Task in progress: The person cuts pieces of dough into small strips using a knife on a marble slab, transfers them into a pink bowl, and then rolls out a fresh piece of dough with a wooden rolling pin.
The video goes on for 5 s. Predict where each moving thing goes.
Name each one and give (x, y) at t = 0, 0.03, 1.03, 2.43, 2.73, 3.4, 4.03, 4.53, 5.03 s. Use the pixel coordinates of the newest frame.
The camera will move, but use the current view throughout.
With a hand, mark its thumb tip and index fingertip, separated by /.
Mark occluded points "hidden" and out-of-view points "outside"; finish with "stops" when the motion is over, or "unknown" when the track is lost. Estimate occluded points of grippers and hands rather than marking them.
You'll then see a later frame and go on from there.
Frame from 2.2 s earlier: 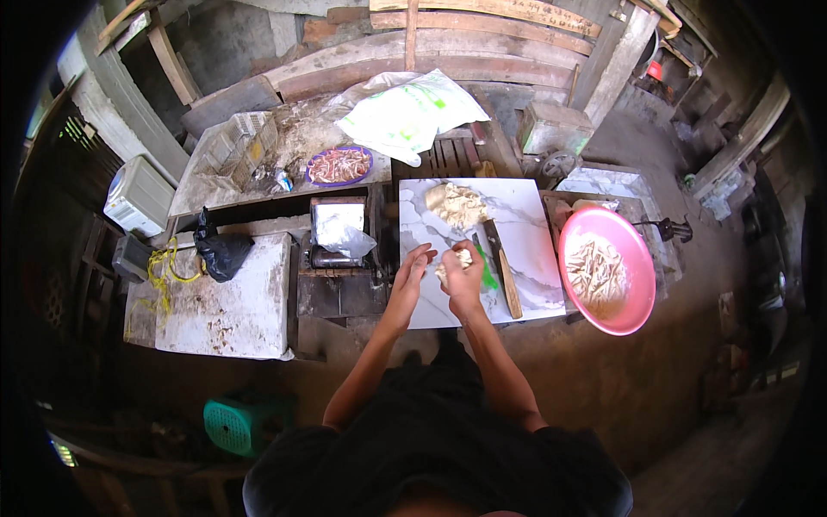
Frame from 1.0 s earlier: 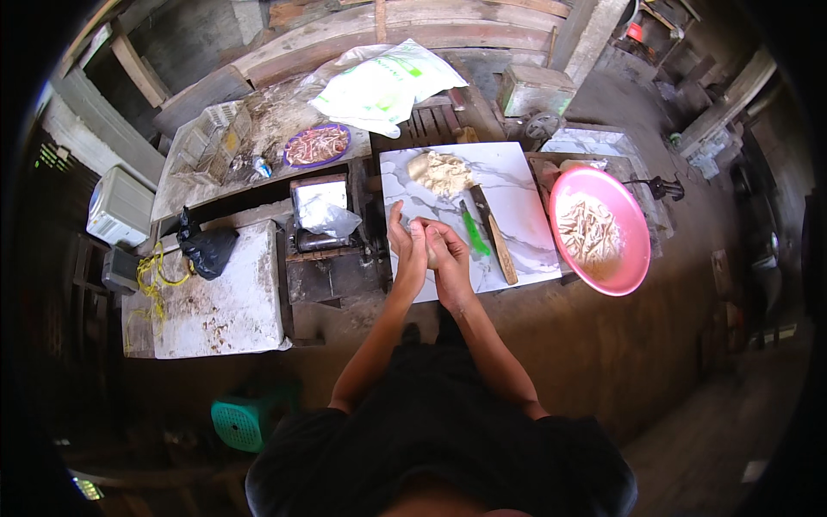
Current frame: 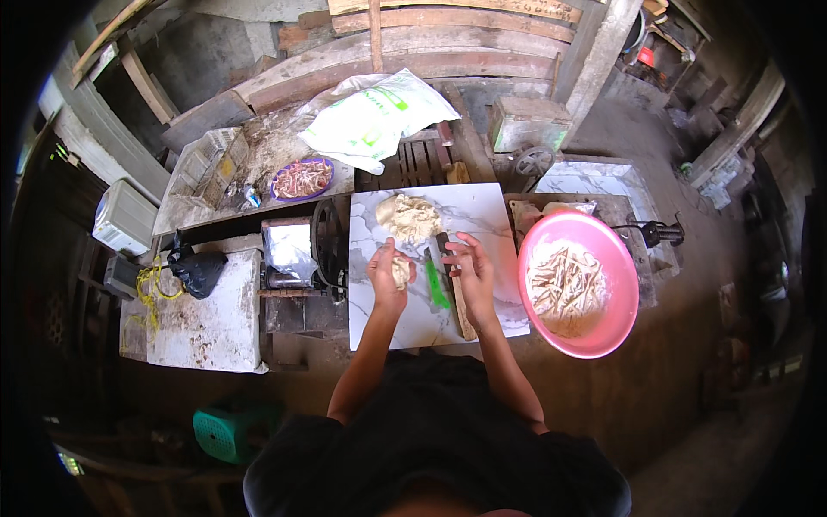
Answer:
small piece of dough: (401, 271) (397, 271) (397, 315) (418, 301) (425, 295) (427, 295) (408, 316) (402, 296) (404, 302)
left hand: (388, 243)/(397, 256) (385, 245)/(395, 257) (363, 319)/(372, 314) (415, 304)/(407, 286) (427, 309)/(422, 289) (420, 312)/(418, 297) (400, 324)/(394, 307) (399, 301)/(389, 288) (402, 317)/(397, 299)
right hand: (457, 258)/(460, 237) (451, 259)/(455, 238) (402, 328)/(397, 316) (426, 296)/(425, 277) (433, 305)/(429, 289) (445, 320)/(436, 304) (422, 324)/(421, 298) (410, 307)/(409, 288) (414, 315)/(407, 298)

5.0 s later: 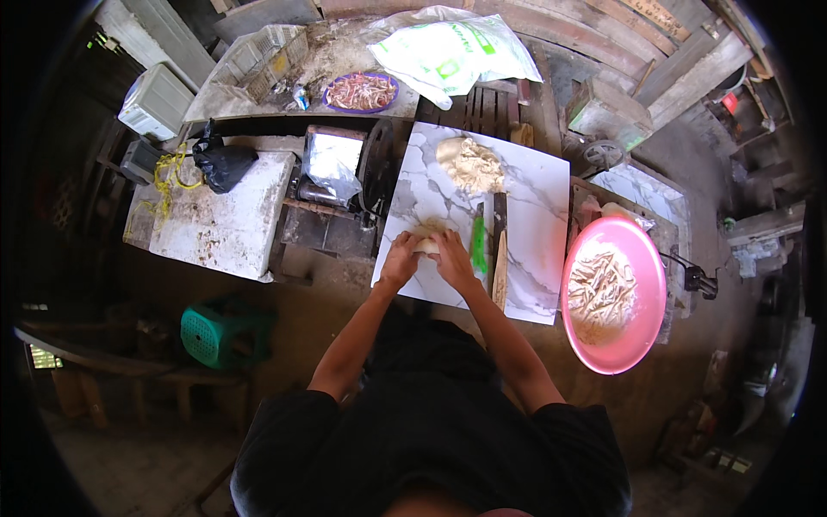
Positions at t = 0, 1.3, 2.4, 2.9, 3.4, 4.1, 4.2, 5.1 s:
small piece of dough: (426, 243) (441, 227) (441, 238) (450, 236) (450, 234) (436, 231) (437, 231) (429, 232)
left hand: (420, 257)/(421, 238) (435, 261)/(433, 235) (445, 256)/(445, 238) (456, 261)/(462, 237) (447, 250)/(441, 241) (438, 259)/(436, 251) (437, 259)/(435, 251) (415, 249)/(401, 232)
right hand: (433, 258)/(431, 240) (452, 251)/(451, 232) (444, 263)/(455, 232) (459, 261)/(491, 221) (468, 260)/(475, 242) (468, 265)/(480, 243) (476, 268)/(492, 246) (469, 251)/(486, 223)

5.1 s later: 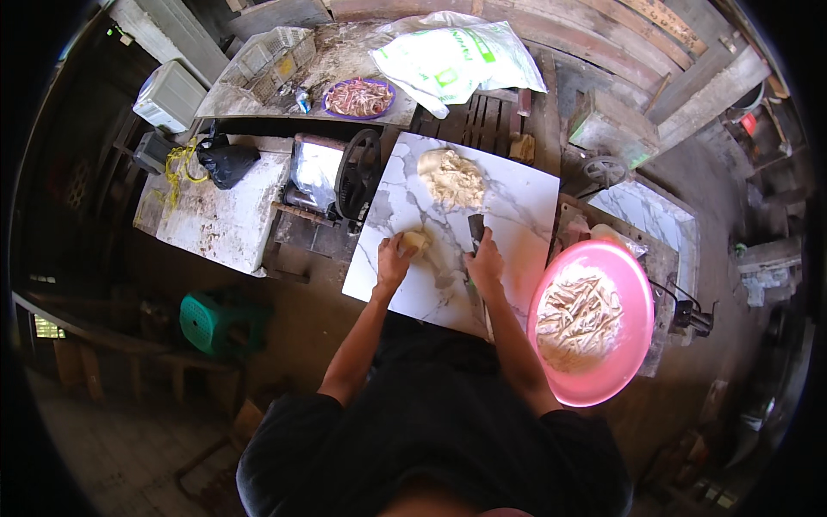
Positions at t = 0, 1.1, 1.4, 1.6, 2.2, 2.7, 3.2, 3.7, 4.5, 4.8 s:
wooden rolling pin: (483, 271) (465, 250) (473, 252) (473, 251) (463, 268) (464, 256) (464, 256) (463, 260) (462, 266) (465, 252)
left hand: (413, 253)/(401, 236) (416, 225)/(415, 221) (443, 224)/(439, 229) (441, 225)/(438, 228) (432, 252)/(433, 233) (430, 244)/(427, 214) (433, 238)/(429, 208) unknown
right hand: (467, 259)/(487, 232) (450, 262)/(444, 242) (452, 255)/(452, 239) (457, 233)/(460, 223) (451, 254)/(459, 230) (449, 242)/(457, 218) (450, 236)/(457, 214) unknown

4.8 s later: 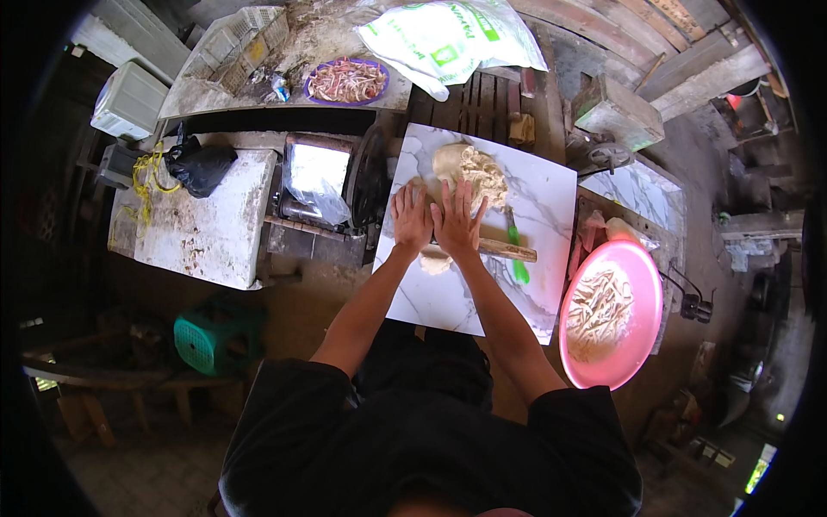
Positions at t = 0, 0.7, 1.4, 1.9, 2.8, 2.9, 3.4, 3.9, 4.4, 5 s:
small piece of dough: (435, 260) (435, 260) (435, 260) (435, 260) (436, 237) (440, 235) (422, 238) (423, 235) (434, 253) (434, 253)
wooden rolling pin: (476, 244) (475, 257) (476, 249) (477, 248) (480, 218) (492, 218) (472, 230) (455, 229) (464, 224) (473, 242)
left hand: (428, 212)/(424, 191) (426, 230)/(422, 209) (430, 218)/(427, 200) (432, 218)/(430, 200) (424, 223)/(411, 199) (434, 234)/(424, 207) (428, 250)/(425, 231) (407, 241)/(400, 220) (399, 218)/(397, 207) (430, 211)/(431, 202)
right hand: (435, 212)/(446, 187) (429, 232)/(439, 206) (433, 218)/(444, 193) unknown

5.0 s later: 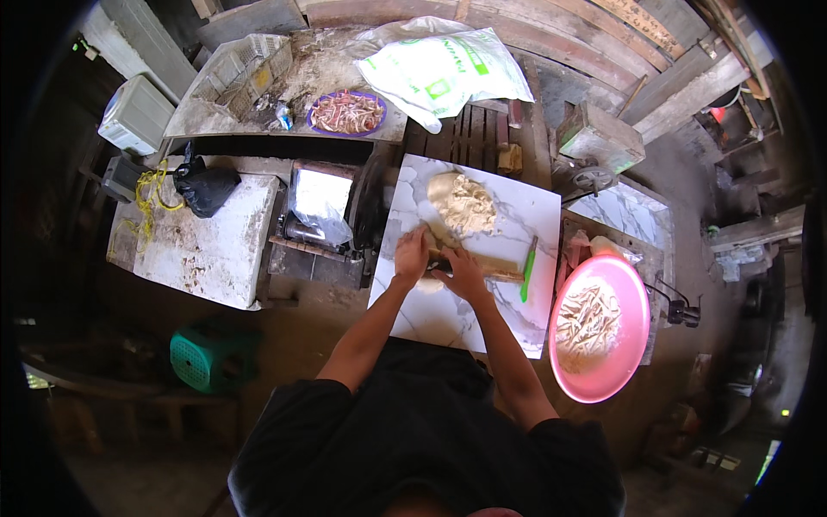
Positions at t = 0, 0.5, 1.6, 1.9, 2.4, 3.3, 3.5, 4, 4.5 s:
left hand: (425, 240)/(425, 232) (416, 224)/(415, 220) (414, 242)/(414, 223) (416, 243)/(411, 219) (419, 253)/(414, 229) (407, 231)/(400, 210) (409, 226)/(403, 205) (416, 231)/(406, 208) (429, 245)/(418, 218)
right hand: (439, 276)/(444, 257) (428, 263)/(429, 251) (436, 274)/(426, 253) unknown

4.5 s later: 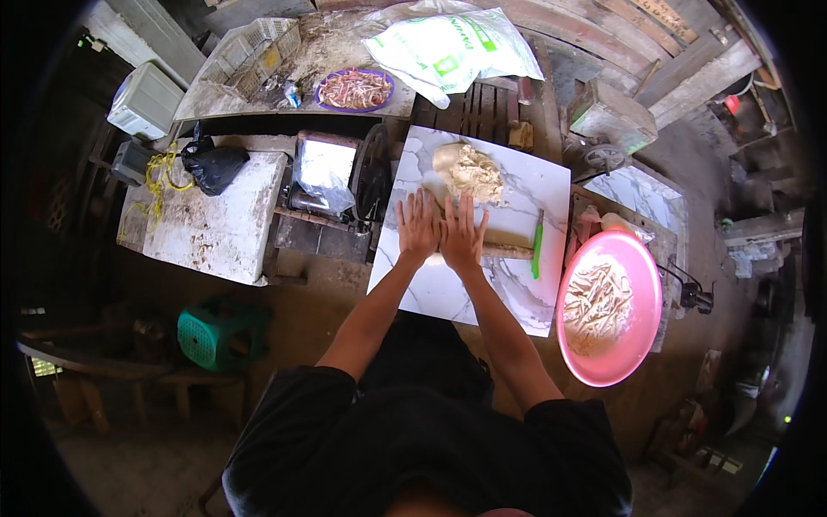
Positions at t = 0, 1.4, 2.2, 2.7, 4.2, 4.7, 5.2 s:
wooden rolling pin: (474, 249) (476, 245) (468, 245) (456, 240) (477, 249) (481, 248) (469, 248)
left hand: (439, 225)/(428, 198) (436, 246)/(429, 219) (427, 230)/(423, 201) (415, 209)/(403, 186) (445, 246)/(447, 220) (445, 267)/(445, 228) (411, 256)/(394, 228)
right hand: (443, 228)/(449, 202) (444, 252)/(457, 228) (434, 234)/(443, 212) (427, 217)/(435, 195) (446, 245)/(455, 222) (454, 260)/(456, 236) (447, 256)/(447, 237)

